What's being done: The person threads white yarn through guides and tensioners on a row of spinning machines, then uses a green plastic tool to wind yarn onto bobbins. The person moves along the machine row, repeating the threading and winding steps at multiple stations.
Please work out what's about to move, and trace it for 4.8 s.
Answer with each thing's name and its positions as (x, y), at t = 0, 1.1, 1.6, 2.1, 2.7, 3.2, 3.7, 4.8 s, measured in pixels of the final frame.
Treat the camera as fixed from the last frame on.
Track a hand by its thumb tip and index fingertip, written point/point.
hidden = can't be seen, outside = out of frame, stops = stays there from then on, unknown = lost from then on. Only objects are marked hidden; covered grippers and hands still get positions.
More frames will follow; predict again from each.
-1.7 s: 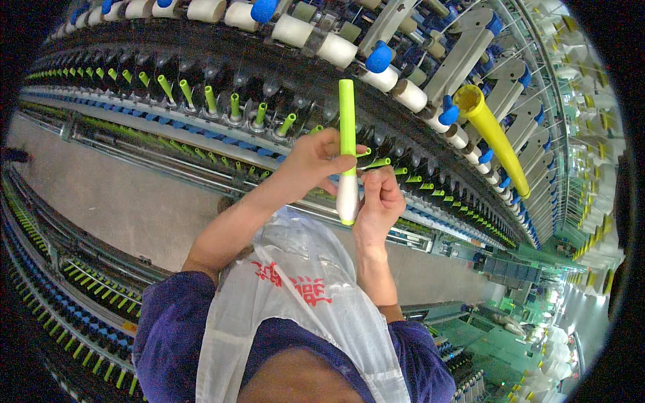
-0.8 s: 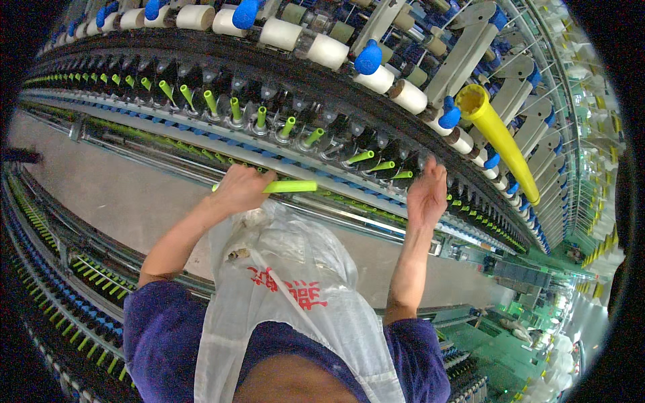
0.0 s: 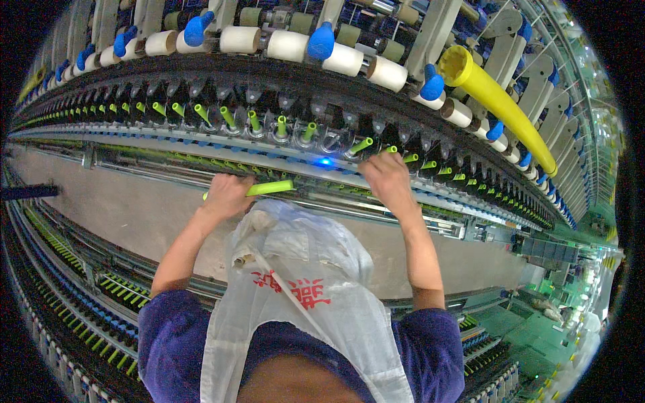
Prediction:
green bobbin tube with white yarn: (250, 189) (212, 183) (314, 156) (343, 147) (343, 147) (343, 147) hidden hidden
left hand: (250, 196)/(244, 187) (219, 164)/(220, 165) (310, 158)/(314, 147) (328, 174)/(327, 168) (332, 194)/(331, 197) (380, 119)/(381, 124) (391, 199)/(395, 187) (433, 230)/(436, 224)
right hand: (382, 162)/(381, 161) (335, 161)/(337, 148) (347, 140)/(345, 141) (408, 110)/(383, 115) (351, 169)/(350, 173) (424, 57)/(430, 46) (399, 214)/(440, 186) (384, 304)/(389, 307)

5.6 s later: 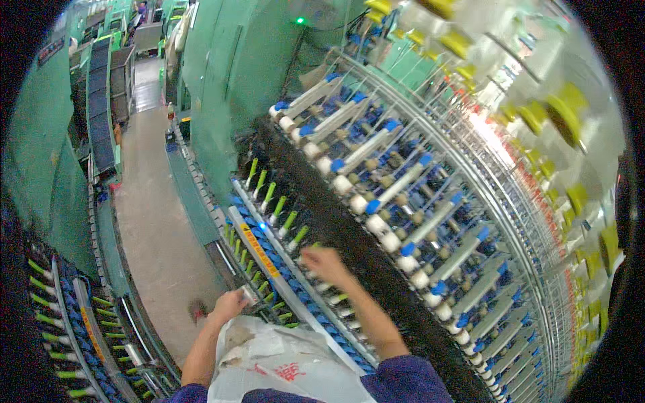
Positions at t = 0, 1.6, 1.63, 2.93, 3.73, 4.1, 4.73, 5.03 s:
green bobbin tube with white yarn: (277, 211) (277, 211) (277, 211) (279, 164) (272, 160) (245, 183) (217, 191) (213, 193)
left hand: (248, 302)/(243, 295) (222, 219)/(226, 215) (222, 219)/(226, 216) (281, 160)/(288, 162) (272, 163)/(277, 165) (258, 182)/(259, 191) (221, 198)/(221, 194) (216, 198)/(217, 194)
right hand: (304, 260)/(304, 255) (333, 161)/(336, 153) (332, 161)/(336, 152) (270, 232)/(271, 234) (273, 180)/(274, 180) (291, 175)/(289, 178) (277, 198)/(279, 200) (280, 222)/(281, 218)

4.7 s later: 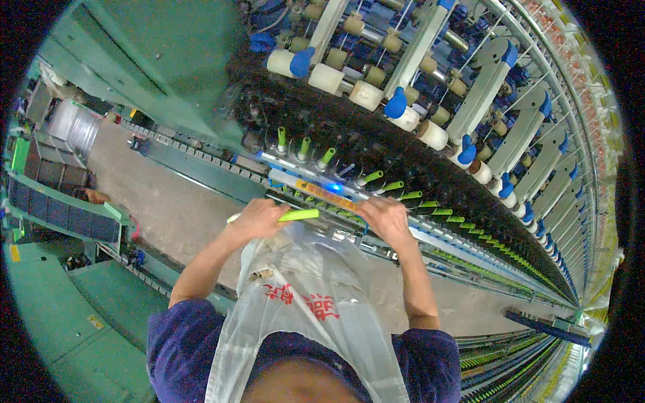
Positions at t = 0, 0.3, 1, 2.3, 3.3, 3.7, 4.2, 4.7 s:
green bobbin tube with white yarn: (274, 217) (267, 215) (215, 193) (217, 187) (226, 179) (220, 180) (344, 169) (351, 168)
left hand: (289, 223)/(281, 213) (278, 220)/(271, 210) (215, 171)/(223, 177) (223, 167)/(228, 171) (229, 171)/(227, 168) (224, 170)/(223, 169) (345, 173)/(348, 163) (325, 204)/(327, 204)
right hand: (377, 199)/(377, 196) (382, 209)/(381, 205) (356, 207)/(356, 197) (333, 191)/(338, 176) (338, 192)/(341, 178) (334, 191)/(337, 183) (367, 151)/(363, 157) (408, 145)/(399, 148)

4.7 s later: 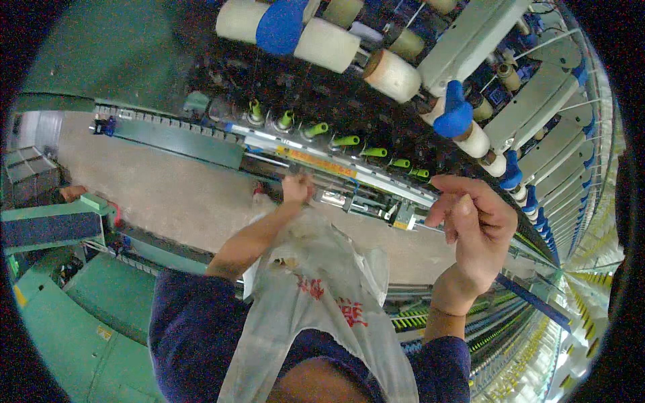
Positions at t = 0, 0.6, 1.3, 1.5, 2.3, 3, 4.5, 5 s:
left hand: (313, 171)/(315, 171) (330, 181)/(329, 177) (405, 151)/(403, 134) (374, 186)/(374, 174) (223, 231)/(222, 225) (153, 207)/(156, 202) unknown
right hand: (455, 183)/(435, 170) (347, 182)/(346, 183) (471, 91)/(489, 85) (463, 134)/(479, 137) (215, 208)/(222, 203) (136, 216)/(130, 207) (179, 239)/(189, 235) (208, 269)/(223, 264)

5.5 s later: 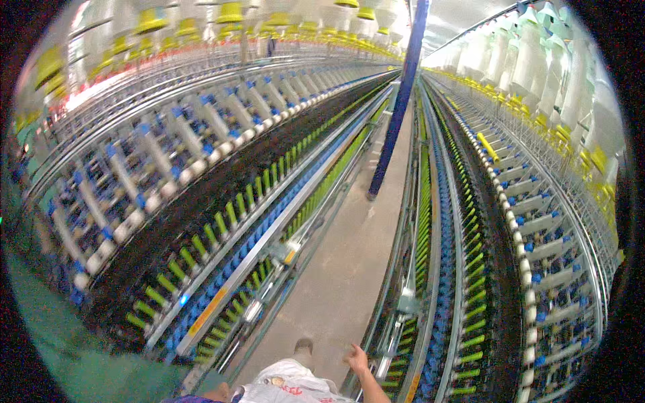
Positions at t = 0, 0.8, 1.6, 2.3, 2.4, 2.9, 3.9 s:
left hand: (221, 380)/(218, 379) (330, 252)/(326, 254) (387, 166)/(385, 165) (391, 133)/(388, 134) (394, 125)/(393, 127) (395, 111)/(391, 109) (391, 76)/(389, 73)
right hand: (344, 358)/(353, 345) (415, 230)/(418, 231) (431, 167)/(434, 170) (420, 123)/(421, 123) (421, 121)/(421, 122) (417, 111)/(416, 111) (411, 97)/(410, 96)

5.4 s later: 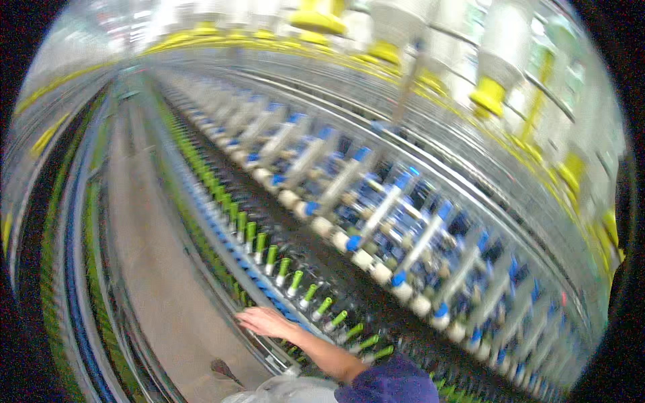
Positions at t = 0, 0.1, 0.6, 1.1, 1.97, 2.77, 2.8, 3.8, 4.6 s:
thin, nearly empty roving bobbin on yellow tube: hidden hidden hidden hidden hidden (338, 5) (339, 8) (215, 115) (184, 88)
full white roving bobbin on yellow tube: hidden hidden hidden hidden hidden (261, 12) (261, 12) outside (278, 162)
left hand: (199, 394)/(198, 394) (177, 362)/(176, 362) (180, 270)/(179, 270) (163, 277)/(163, 277) (159, 217)/(161, 219) (333, 39)/(338, 34) (332, 47)/(336, 45) (220, 128)/(227, 115) (215, 43)/(218, 48)
right hand: (243, 324)/(238, 315) (221, 300)/(218, 291) (260, 275)/(262, 271) (192, 236)/(195, 234) (186, 173)/(192, 173) (341, 48)/(353, 46) (344, 47)/(354, 45) (205, 26)/(222, 20) (221, 182)/(234, 182)

